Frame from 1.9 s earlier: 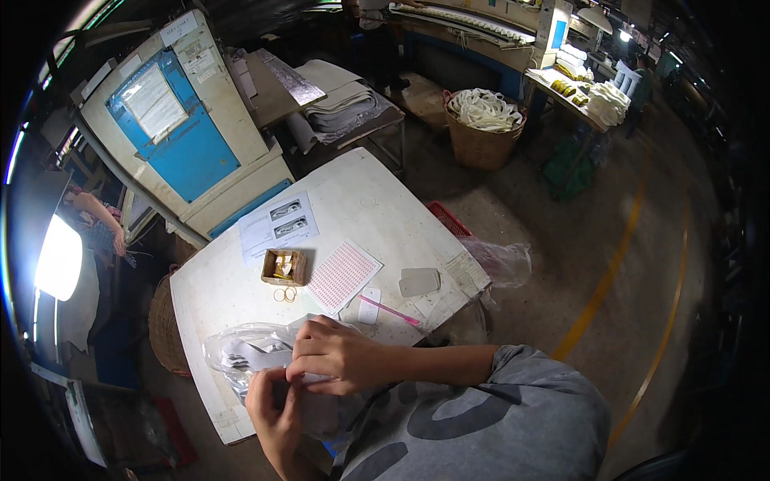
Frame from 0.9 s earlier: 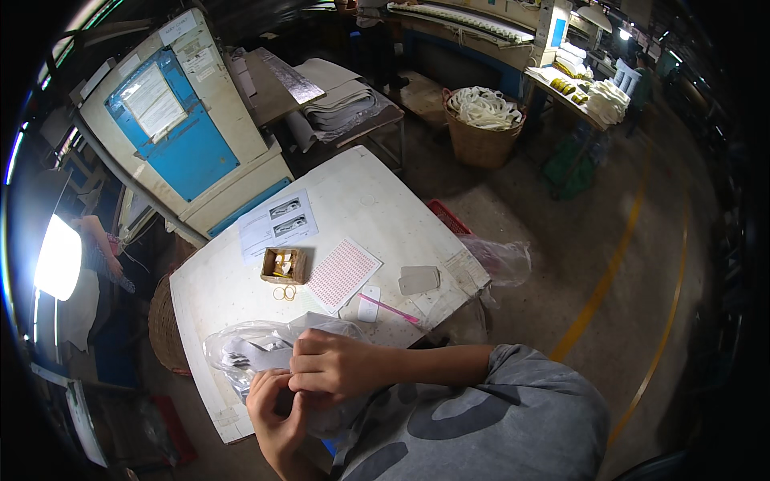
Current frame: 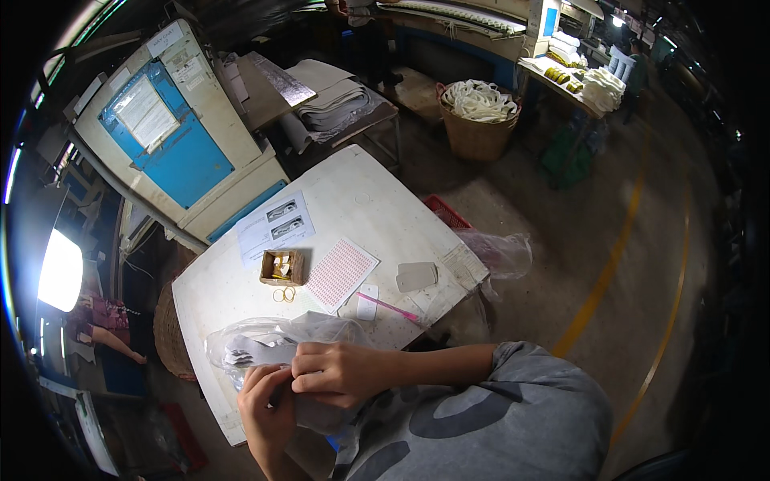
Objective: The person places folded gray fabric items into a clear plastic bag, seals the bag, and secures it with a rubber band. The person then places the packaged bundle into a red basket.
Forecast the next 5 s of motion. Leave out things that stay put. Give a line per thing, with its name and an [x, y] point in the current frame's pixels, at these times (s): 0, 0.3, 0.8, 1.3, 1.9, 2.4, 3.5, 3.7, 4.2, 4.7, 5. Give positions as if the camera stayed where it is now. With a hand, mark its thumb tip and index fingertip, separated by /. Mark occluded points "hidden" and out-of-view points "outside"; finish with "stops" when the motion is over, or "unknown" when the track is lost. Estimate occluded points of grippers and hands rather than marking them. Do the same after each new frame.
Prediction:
clear plastic bag of gray fabric pieces: [289, 362] [291, 361] [293, 366] [291, 370] [293, 367] [294, 365] [291, 371] [290, 367] [297, 359] [349, 318] [358, 306]
left hand: [290, 384]/[290, 370] [284, 380]/[285, 369] [279, 389]/[276, 386] [284, 393]/[283, 393] [284, 388]/[282, 388] [280, 384]/[278, 383] [286, 403]/[277, 400] [297, 398]/[289, 395] [278, 380]/[281, 396] [242, 384]/[250, 381] [290, 293]/[312, 275]
right hand: [310, 396]/[301, 391] [312, 396]/[309, 391] [294, 375]/[298, 366] [291, 383]/[290, 370] [310, 396]/[302, 381] [304, 383]/[298, 374] [324, 392]/[310, 379] [317, 394]/[315, 381] [295, 388]/[310, 386] [267, 357]/[274, 372] [290, 382]/[311, 385]

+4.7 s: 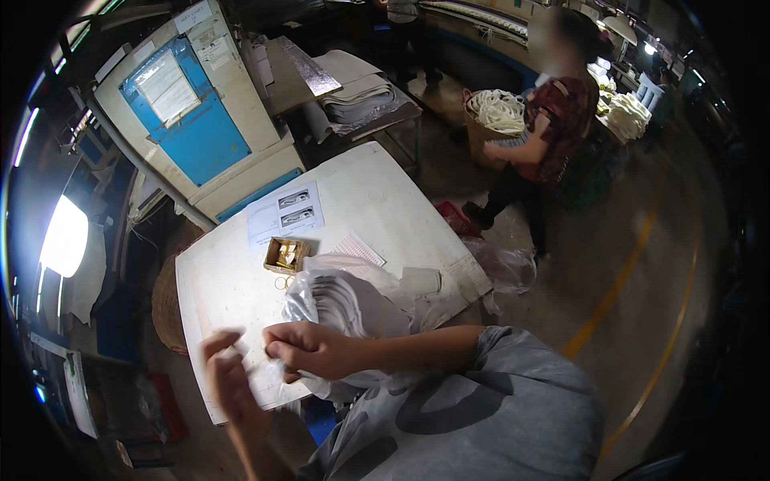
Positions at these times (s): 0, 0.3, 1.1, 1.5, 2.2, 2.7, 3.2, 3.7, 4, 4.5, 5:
clear plastic bag of gray fabric pieces: [346, 319] [357, 307] [362, 328] [329, 342] [283, 369] [263, 361] [283, 352] [294, 347] [292, 347] [294, 351] [289, 343]
left hand: [232, 370]/[240, 368] [291, 286]/[315, 271] [347, 374]/[348, 338] [298, 383]/[300, 373] [232, 403]/[232, 398] [179, 377]/[184, 367] [225, 357]/[228, 379] [214, 366]/[222, 386] [217, 368]/[225, 386] [251, 394]/[260, 416] [298, 360]/[294, 371]
right hand: [260, 346]/[265, 362] [279, 374]/[300, 380] [391, 302]/[394, 300] [357, 301]/[363, 300] [305, 345]/[317, 342] [307, 308]/[308, 315] [310, 344]/[313, 339] [345, 291]/[327, 278] [312, 290]/[319, 280] [290, 308]/[317, 314] [281, 370]/[305, 363]

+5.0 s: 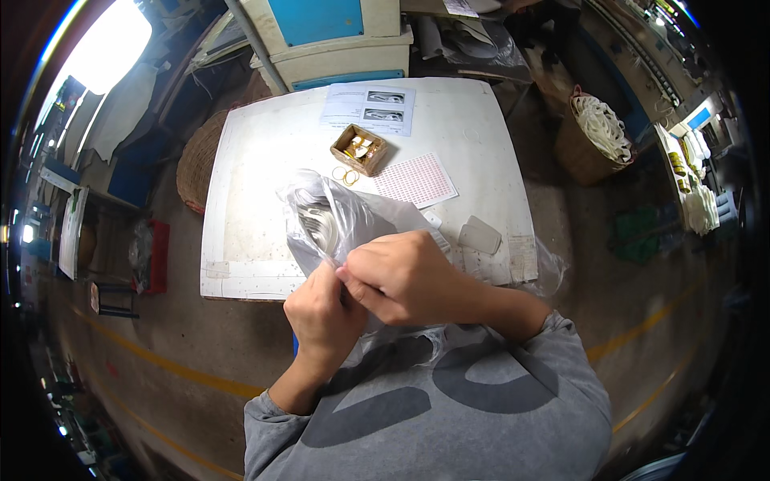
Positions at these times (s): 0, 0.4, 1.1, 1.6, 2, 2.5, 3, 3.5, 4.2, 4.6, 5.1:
clear plastic bag of gray fabric pieces: [359, 247] [361, 249] [365, 260] [365, 259] [365, 255] [367, 253] [368, 251] [369, 254] [368, 262] [370, 260] [375, 259]
left hand: [354, 269]/[343, 280] [349, 281]/[341, 283] [320, 281]/[299, 293] [318, 266]/[302, 247] [338, 269]/[331, 259] [342, 262]/[335, 247] [340, 263]/[331, 259] [330, 257]/[334, 252] [326, 263]/[335, 262] [323, 253]/[324, 256] [336, 255]/[338, 253]
right hand: [343, 277]/[374, 279] [317, 306]/[337, 301] [312, 289]/[313, 260] [316, 261]/[309, 249] [338, 245]/[313, 216] [341, 224]/[324, 193] [361, 272]/[353, 262] [364, 250]/[368, 245] [338, 259]/[340, 249] [358, 272]/[350, 254] [365, 270]/[358, 254]

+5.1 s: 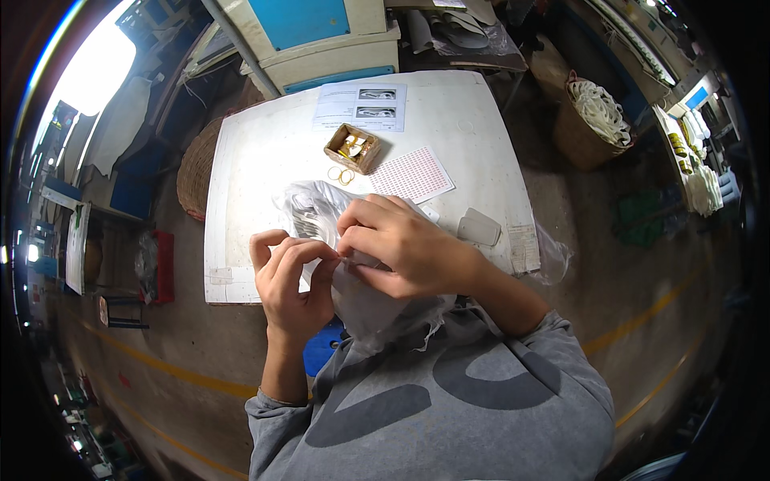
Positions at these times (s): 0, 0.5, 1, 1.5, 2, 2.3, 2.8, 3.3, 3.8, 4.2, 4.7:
left hand: [328, 256]/[327, 254] [330, 260]/[326, 258] [325, 257]/[323, 251] [327, 255]/[325, 250] [328, 242]/[326, 238] [326, 244]/[321, 241] [326, 258]/[334, 250] [320, 258]/[326, 254] [330, 265]/[330, 257] [344, 260]/[338, 254] [362, 258]/[349, 253]
right hand: [357, 270]/[348, 254] [357, 259]/[359, 249] [362, 262]/[363, 253] [377, 259]/[381, 251] [361, 245]/[367, 258] [361, 241]/[374, 251] [381, 252]/[390, 256] [387, 242]/[396, 249] [361, 246]/[360, 246] [365, 247]/[359, 239] [379, 250]/[369, 238]

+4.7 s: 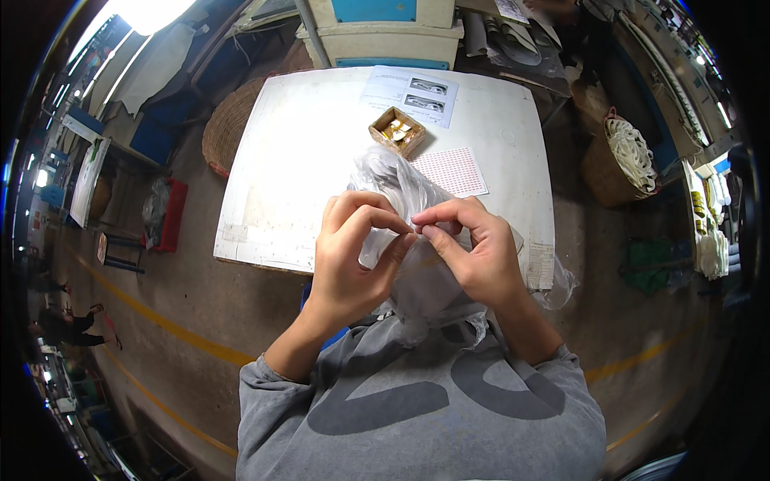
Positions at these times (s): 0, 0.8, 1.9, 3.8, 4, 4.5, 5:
clear plastic bag of gray fabric pieces: [415, 244] [401, 238] [380, 231] [401, 240] [400, 241] [398, 236] [398, 244]
left hand: [409, 239]/[400, 230] [383, 241]/[371, 233] [297, 226]/[295, 217] [370, 221]/[367, 214] [369, 215]/[364, 219] [353, 215]/[346, 217] [371, 317]/[355, 311]
right hand: [427, 234]/[420, 220] [391, 232]/[394, 228] [314, 227]/[313, 219] [390, 228]/[398, 229] [388, 236]/[399, 236] [412, 231]/[422, 238] [462, 212]/[465, 209]

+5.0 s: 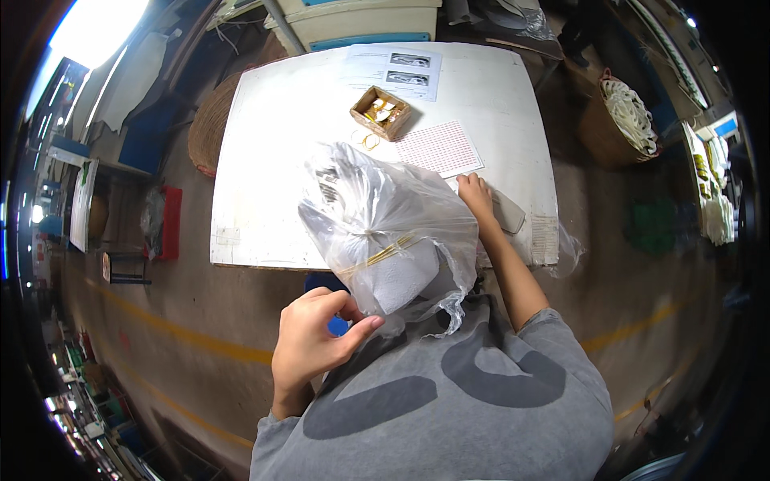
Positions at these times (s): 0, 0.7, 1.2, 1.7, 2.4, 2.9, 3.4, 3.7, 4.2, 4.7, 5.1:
clear plastic bag of gray fabric pieces: [387, 238] [390, 212] [389, 213] [421, 197] [418, 200] stops
white paper tag: [455, 185] [463, 180] [456, 172] [461, 200] [465, 194] [452, 205] [454, 197] [435, 224] [438, 242] hidden hidden
left hand: [366, 318]/[349, 313] [346, 250]/[360, 258] [345, 253]/[359, 265] [361, 174]/[371, 205] [381, 147]/[384, 181] [380, 153]/[383, 185] [378, 153]/[381, 184] [374, 154]/[374, 185] [369, 158]/[367, 192] [375, 176]/[373, 210] [371, 181]/[371, 216]
right hand: [458, 188]/[461, 184] [456, 171]/[461, 156] [465, 164]/[468, 146] [487, 177]/[484, 170] [494, 159]/[492, 156] [478, 182]/[477, 179] [475, 155]/[473, 160] [447, 190]/[436, 178] [465, 220]/[433, 219] [460, 263]/[448, 251] [471, 266]/[465, 260]

